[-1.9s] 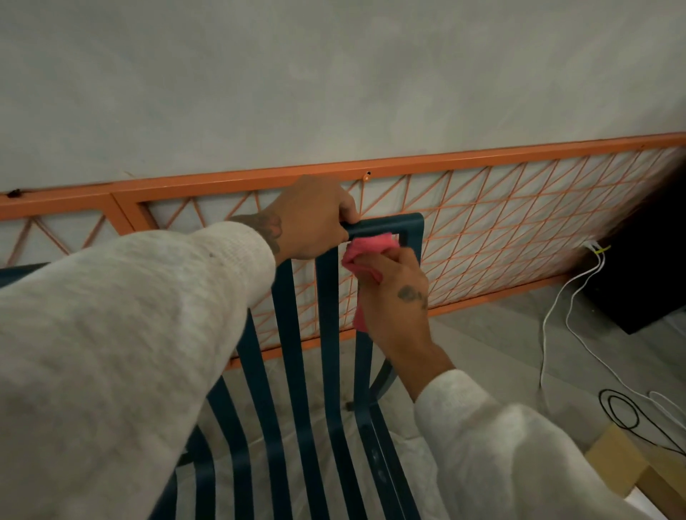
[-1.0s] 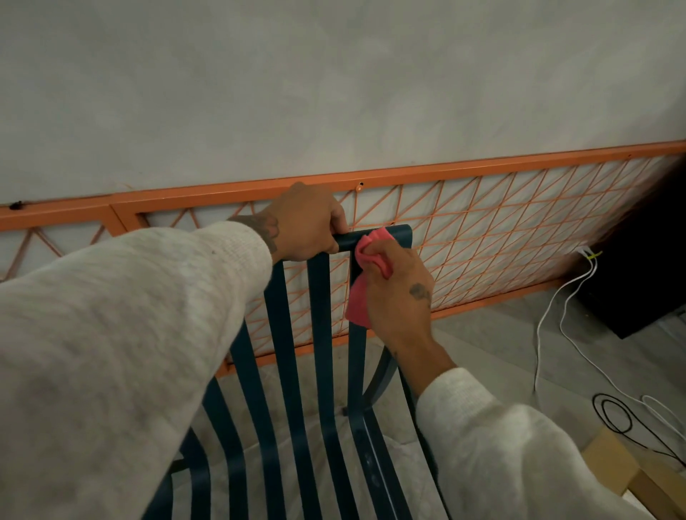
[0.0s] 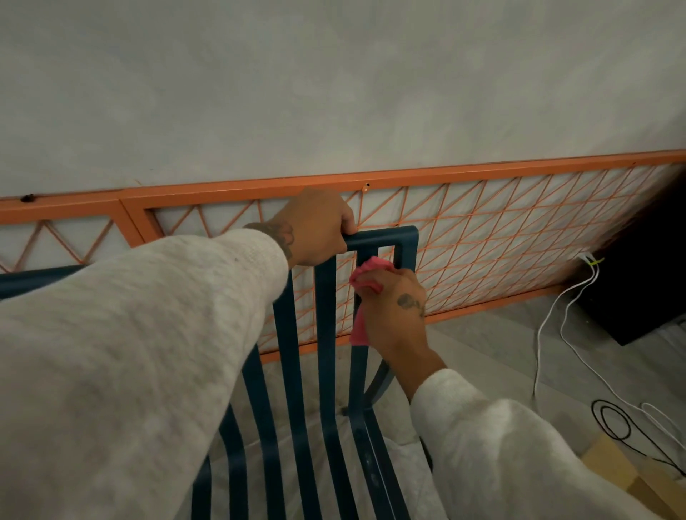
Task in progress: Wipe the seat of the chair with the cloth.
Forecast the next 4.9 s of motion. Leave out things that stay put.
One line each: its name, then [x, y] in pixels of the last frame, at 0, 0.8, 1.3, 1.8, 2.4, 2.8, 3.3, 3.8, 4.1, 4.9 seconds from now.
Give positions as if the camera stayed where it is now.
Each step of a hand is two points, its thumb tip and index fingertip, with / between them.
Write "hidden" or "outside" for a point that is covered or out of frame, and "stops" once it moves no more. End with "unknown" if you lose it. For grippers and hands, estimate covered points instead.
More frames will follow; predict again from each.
pink cloth: [367, 283] [367, 273] [356, 277] [357, 292] [362, 276] [359, 280] [362, 317] [362, 318] [360, 342] [356, 364]
left hand: [343, 239]/[354, 229] [343, 239]/[354, 230] [347, 242]/[353, 228] [346, 240]/[354, 225] [342, 238]/[352, 227] [342, 237]/[352, 225] [337, 241]/[353, 225] [349, 300]/[356, 288] [341, 320]/[366, 294] [337, 362]/[353, 314]
right hand: [370, 279]/[357, 268] [365, 266]/[356, 263] [357, 259]/[348, 254] [353, 290]/[348, 283] [356, 271]/[348, 261] [354, 273]/[347, 264] [354, 319]/[346, 311] [371, 314]/[367, 303] [359, 346]/[354, 331] [355, 367]/[345, 356]

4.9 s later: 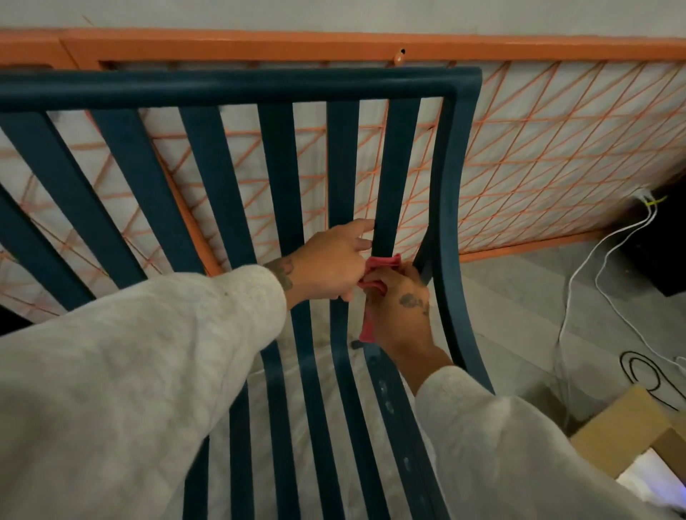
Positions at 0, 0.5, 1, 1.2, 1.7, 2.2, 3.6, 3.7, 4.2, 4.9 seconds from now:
pink cloth: [375, 281] [375, 295] [374, 340] [369, 340] [376, 350] [384, 373] [420, 472] [426, 487] [432, 510] outside
left hand: [353, 271]/[376, 216] [358, 296]/[375, 242] [355, 292]/[379, 245] [355, 298]/[379, 244] [347, 335]/[366, 269] [345, 394]/[370, 364] [372, 461]/[368, 397] [378, 489]/[372, 414] [377, 498]/[374, 428] outside
right hand: [374, 284]/[362, 271] [374, 303]/[362, 293] [371, 361]/[367, 339] [363, 358]/[359, 339] [373, 377]/[374, 346] [379, 397]/[376, 367] [425, 515]/[402, 479] outside/[407, 495] outside/[409, 518] outside

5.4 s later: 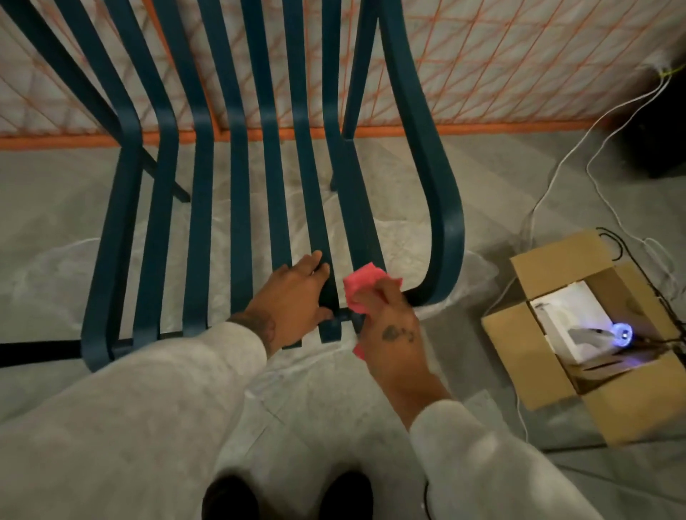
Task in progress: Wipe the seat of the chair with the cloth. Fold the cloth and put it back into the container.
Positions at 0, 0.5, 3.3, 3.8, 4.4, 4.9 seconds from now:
pink cloth: [367, 289] [356, 357] hidden hidden [382, 174] outside
left hand: [334, 309]/[329, 260] [337, 318]/[338, 268] [356, 166]/[341, 135] [357, 167]/[342, 141] [351, 157]/[340, 139] outside
right hand: [356, 332]/[346, 292] [380, 340]/[356, 334] unknown

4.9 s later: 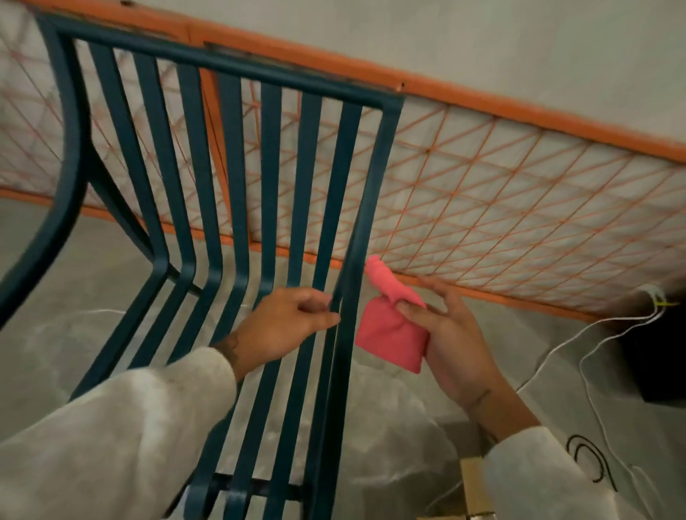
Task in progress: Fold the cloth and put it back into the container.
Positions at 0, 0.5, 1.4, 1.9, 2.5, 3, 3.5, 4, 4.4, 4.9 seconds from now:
pink cloth: [390, 322] [380, 206] hidden hidden hidden hidden hidden hidden hidden hidden
left hand: [340, 315]/[335, 300] [341, 158]/[355, 149] unknown
right hand: [398, 305]/[411, 279] [416, 215]/[449, 184] unknown

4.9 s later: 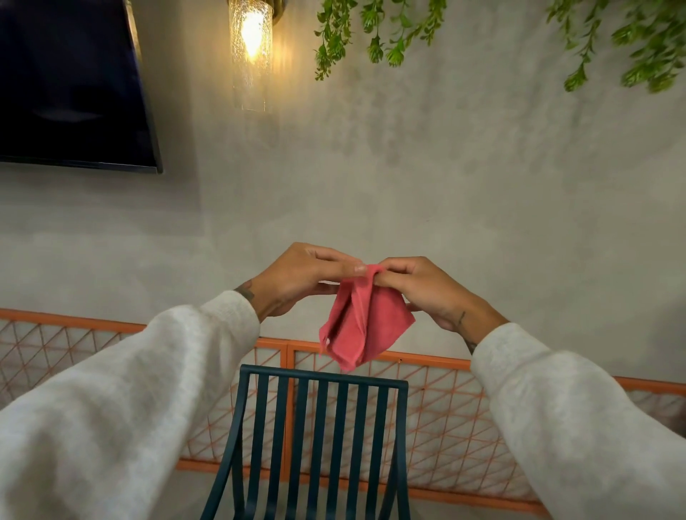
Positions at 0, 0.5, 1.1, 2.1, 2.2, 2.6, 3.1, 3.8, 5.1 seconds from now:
pink cloth: [364, 316] [344, 311] [368, 282] [370, 256] [371, 251] [374, 248] [368, 265] [314, 324] outside
left hand: [363, 269]/[365, 267] [322, 259]/[327, 257] [325, 251]/[330, 245] [322, 261]/[326, 199] [323, 251]/[331, 188] [334, 225]/[341, 218] [319, 246]/[330, 243] [282, 317]/[280, 307] outside
right hand: [370, 273]/[362, 278] [377, 309]/[398, 312] [408, 252]/[408, 243] [410, 263]/[416, 208] [413, 261]/[415, 203] [423, 242]/[421, 226] [412, 262]/[415, 259] [348, 320]/[342, 297] outside

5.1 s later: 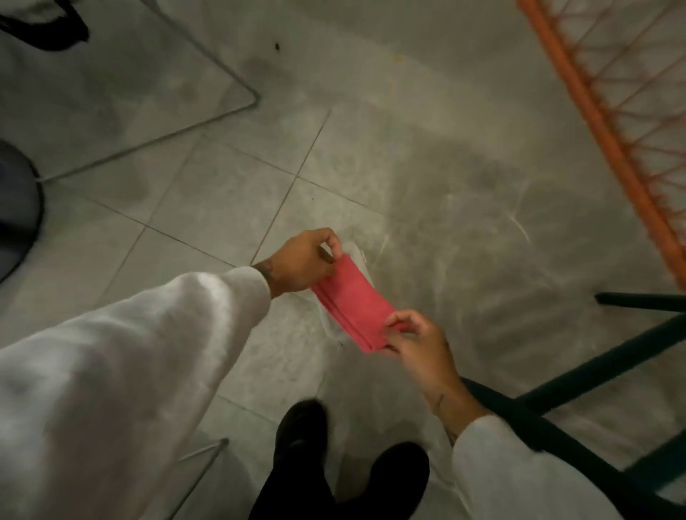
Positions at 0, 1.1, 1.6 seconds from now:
pink cloth: [355, 302] [344, 291] [343, 296]
left hand: [331, 270]/[340, 263] [333, 282]/[336, 281] [335, 277]/[345, 269]
right hand: [384, 337]/[384, 329] [343, 316]/[345, 315] [354, 310]/[356, 298]

